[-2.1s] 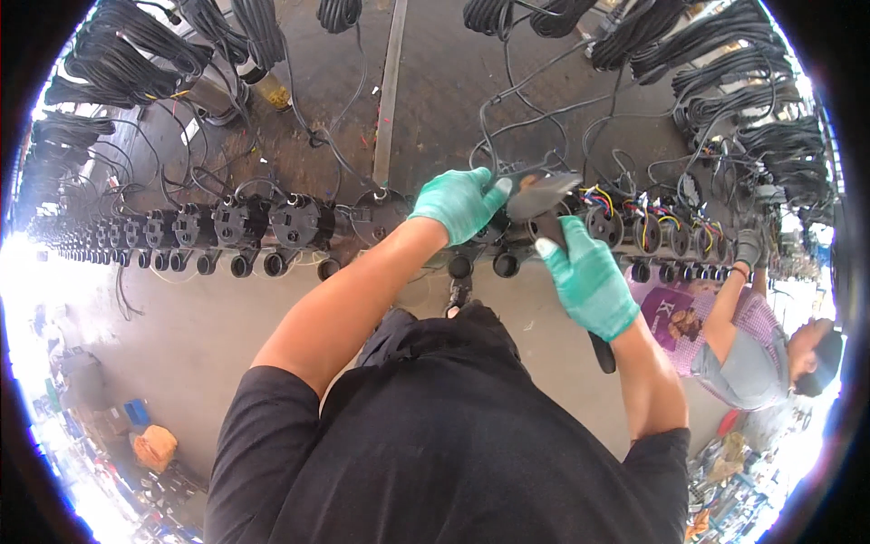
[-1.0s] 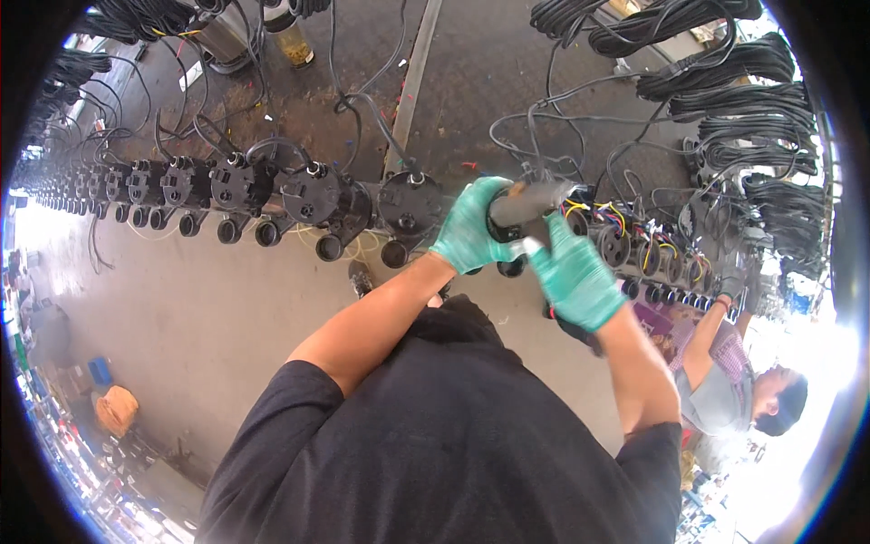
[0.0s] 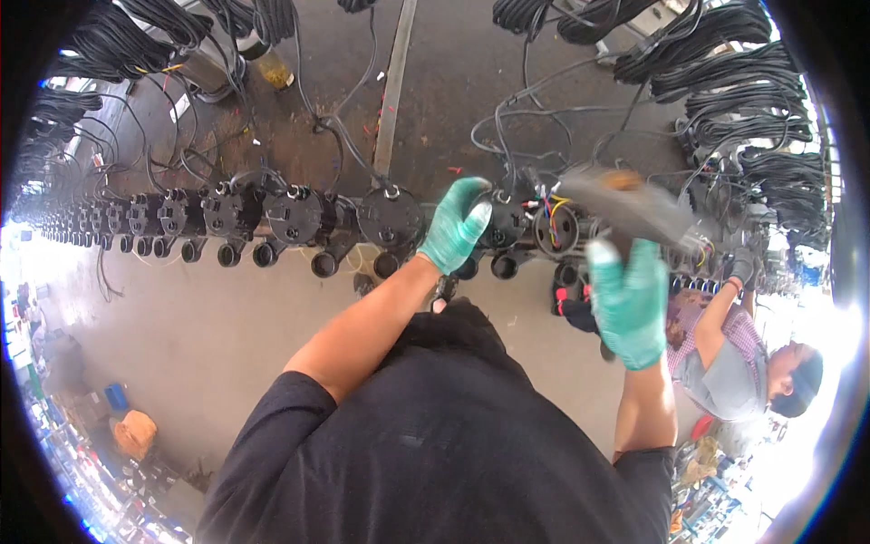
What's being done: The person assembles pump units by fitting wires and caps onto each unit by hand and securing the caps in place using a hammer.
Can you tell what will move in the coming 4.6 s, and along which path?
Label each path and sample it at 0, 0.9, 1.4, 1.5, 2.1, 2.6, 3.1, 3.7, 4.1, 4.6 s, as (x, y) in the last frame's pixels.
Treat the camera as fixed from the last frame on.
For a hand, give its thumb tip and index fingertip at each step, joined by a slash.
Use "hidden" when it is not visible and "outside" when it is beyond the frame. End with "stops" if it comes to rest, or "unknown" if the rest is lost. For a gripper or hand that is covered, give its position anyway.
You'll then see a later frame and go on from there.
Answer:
steel hammer with dark handle: (625, 211) (602, 122) (474, 107) (476, 111) (496, 105) (493, 114) (481, 112) (459, 107) (614, 145) (617, 182)
left hand: (489, 207)/(490, 188) (504, 197)/(502, 177) (526, 172)/(504, 178) (533, 175)/(511, 175) (545, 181)/(529, 167) (553, 197)/(550, 155) (537, 190)/(537, 170) (509, 175)/(478, 180) (499, 190)/(482, 187) (511, 192)/(492, 190)
right hand: (593, 244)/(606, 230) (607, 156)/(615, 132) (496, 118)/(495, 103) (502, 129)/(494, 107) (561, 134)/(554, 131) (559, 135)/(553, 122) (536, 120)/(536, 109) (533, 138)/(525, 114) (676, 223)/(677, 197) (644, 212)/(646, 202)

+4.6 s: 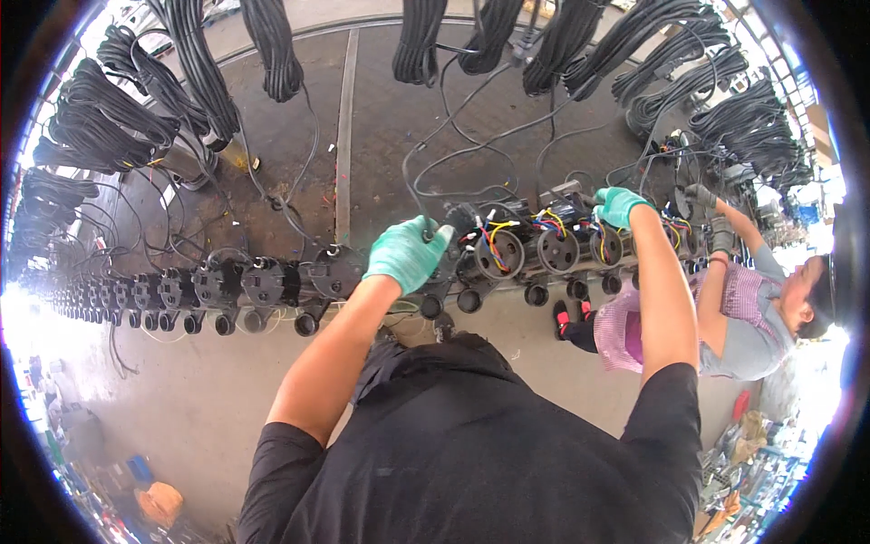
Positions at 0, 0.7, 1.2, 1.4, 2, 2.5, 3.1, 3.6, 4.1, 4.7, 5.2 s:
black pump cap with cable: (462, 218) (488, 204) (513, 192) (527, 209) (535, 242) (488, 210) (491, 225) (493, 247) (508, 246) (513, 251) (510, 259)
left hand: (447, 232)/(433, 234) (450, 235)/(436, 235) (470, 254)/(468, 227) (519, 222)/(488, 181) (538, 209)/(527, 198) (471, 166)/(471, 173) (481, 183)/(469, 189) (497, 204)/(476, 204) (502, 216)/(485, 205) (507, 223)/(488, 212) (523, 232)/(500, 217)
right hand: (597, 212)/(599, 201) (441, 212)/(457, 208) (525, 155)/(510, 156) (546, 168)/(525, 160) (531, 178)/(513, 164) (539, 224)/(536, 187) (500, 247)/(503, 227) (488, 269)/(482, 239) (488, 283)/(497, 250) (521, 281)/(516, 265) (506, 258)/(508, 232)

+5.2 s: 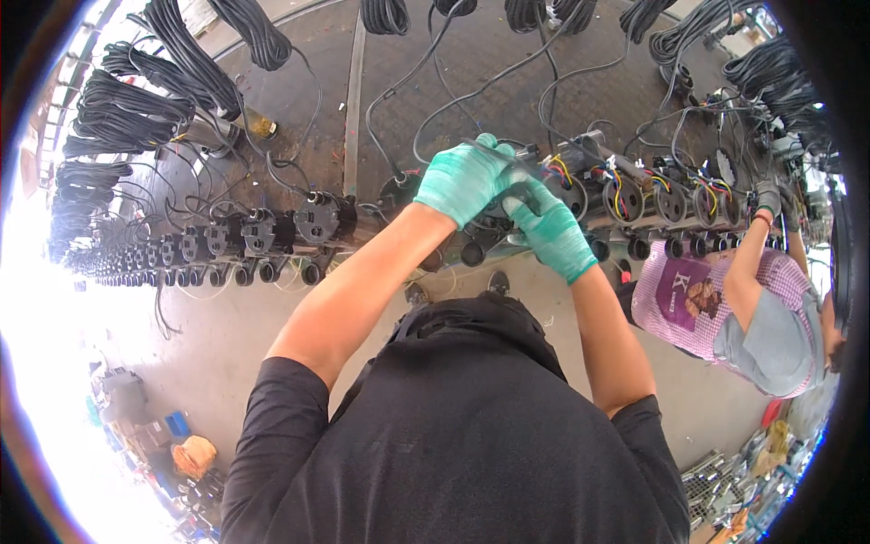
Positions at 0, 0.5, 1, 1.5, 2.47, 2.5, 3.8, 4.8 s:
steel hammer with dark handle: (590, 143) (590, 143) (590, 143) (590, 143) (593, 132) (594, 133) (670, 202) (531, 265)
black pump cap with cable: (500, 201) (494, 209) (505, 198) (490, 199) (485, 203) (487, 203) (515, 184) (517, 186)
left hand: (521, 175)/(499, 160) (516, 175)/(499, 177) (511, 166)/(496, 172) (496, 172)/(482, 171) (486, 175)/(477, 173) (487, 175)/(478, 173) (519, 170)/(499, 172) (519, 166)/(499, 173)
right hand: (504, 204)/(513, 177) (504, 203)/(508, 179) (506, 202)/(504, 174) (502, 202)/(495, 171) (595, 128)/(592, 119) (612, 123)/(610, 116) (632, 236)/(634, 217) (558, 271)/(552, 254)

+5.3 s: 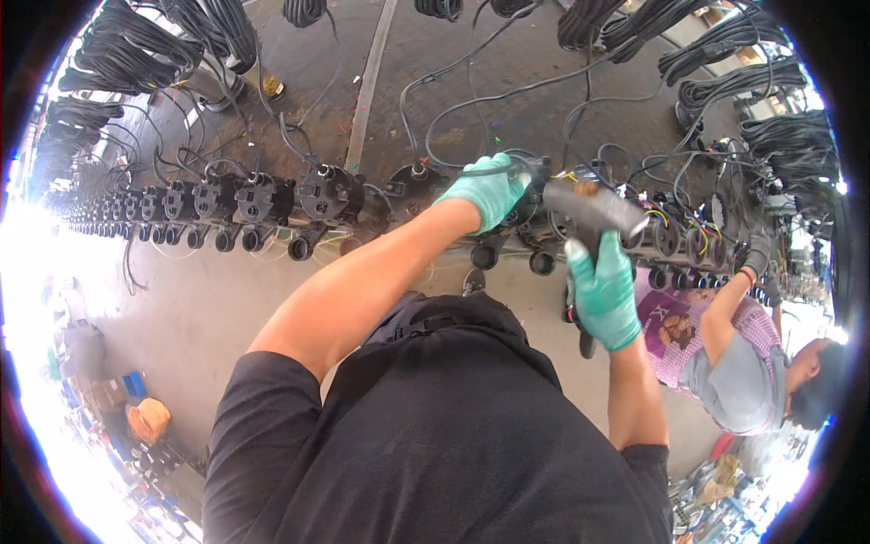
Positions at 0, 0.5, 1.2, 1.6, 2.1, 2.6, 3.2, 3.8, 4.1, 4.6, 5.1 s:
steel hammer with dark handle: (594, 212) (563, 190) (563, 192) (568, 190) (583, 202) (519, 190) (530, 184) (546, 203) (531, 210) (550, 217) (521, 193)
black pump cap with cable: (526, 190) (523, 193) (509, 201) (515, 202) (514, 199) (500, 204) (506, 206) (500, 215) (496, 218) (499, 222) (492, 212)
left hand: (526, 178)/(505, 178) (534, 178)/(518, 175) (523, 225)/(503, 170) (527, 232)/(508, 175) (520, 218)/(507, 174) (467, 159)/(516, 170) (473, 164)/(516, 168) (511, 234)/(501, 177) (516, 252)/(505, 177) (518, 258)/(506, 182) (515, 248)/(504, 174)
right hand: (571, 246)/(583, 224) (559, 227)/(578, 209) (558, 228)/(573, 214) (565, 226)/(582, 209) (569, 238)/(584, 222) (523, 230)/(536, 209) (534, 221)/(550, 200) (540, 239)/(554, 210) (524, 248)/(533, 219) (531, 251)/(536, 223) (525, 229)/(538, 213)

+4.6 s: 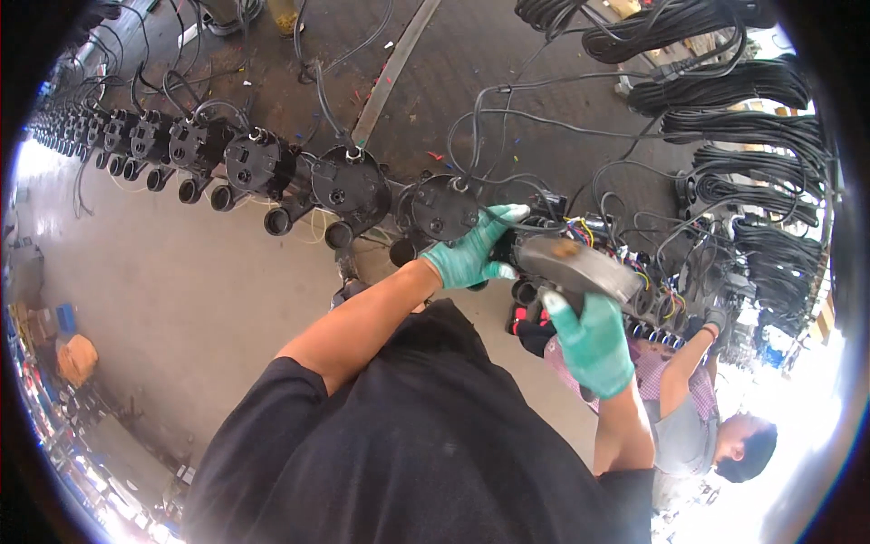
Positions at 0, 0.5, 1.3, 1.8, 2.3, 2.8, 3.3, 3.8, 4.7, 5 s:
steel hammer with dark handle: (578, 272) (544, 229) (586, 335) (575, 357) (579, 339) (594, 272) (593, 259) (579, 337) (626, 280) (626, 278)
black pump cap with cable: (506, 245) (502, 232) (507, 159) (480, 111) (508, 214) (522, 235) (529, 243) (531, 233) (486, 226) (486, 225)
steel and black pump body: hidden hidden (485, 211) (462, 169) (488, 245) (483, 257) stops
left hand: (515, 284)/(525, 208) (516, 276)/(524, 199) (543, 135)/(504, 126) (503, 94)/(469, 90) (533, 190)/(508, 186) (529, 244)/(528, 196) (525, 248)/(529, 212) (526, 239)/(534, 203) (507, 201)/(496, 203) (503, 202)/(497, 202)
right hand: (550, 297)/(559, 270) (540, 266)/(551, 251) (565, 341)/(565, 343) (559, 362)/(558, 361) (563, 346)/(561, 346) (575, 294)/(587, 281) (574, 282)/(591, 264) (573, 341)/(580, 337) (617, 299)/(628, 296) (615, 299)/(628, 294)

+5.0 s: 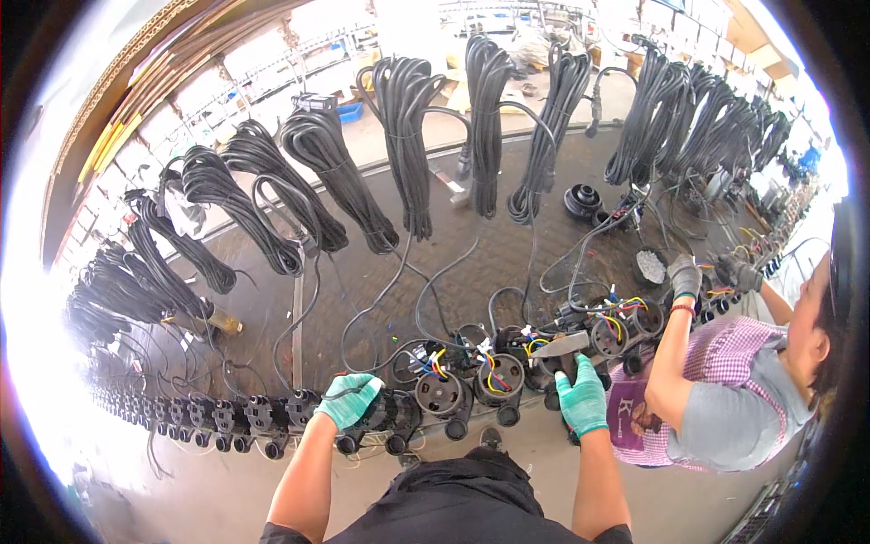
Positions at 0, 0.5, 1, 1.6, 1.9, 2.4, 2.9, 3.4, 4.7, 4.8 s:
black pump cap with cable: (419, 358) (419, 358) (419, 358) (433, 360) (429, 353) (422, 326) (412, 357) (404, 373) (424, 394) (429, 392)
left hand: (378, 385)/(381, 386) (378, 388)/(380, 389) (384, 381)/(384, 379) (386, 382)/(384, 381) (385, 380)/(382, 380) (360, 412)/(350, 400) (380, 320)/(412, 326) (381, 326)/(393, 334) (414, 357)/(414, 353) (418, 371)/(417, 359)
right hand: (563, 375)/(580, 357) (566, 386)/(587, 361) (470, 318)/(462, 306) (420, 345)/(427, 333) (416, 340)/(417, 326) (434, 352)/(440, 346) (416, 397)/(426, 389) (431, 383)/(423, 342) (450, 402)/(438, 379) (451, 403)/(436, 378)

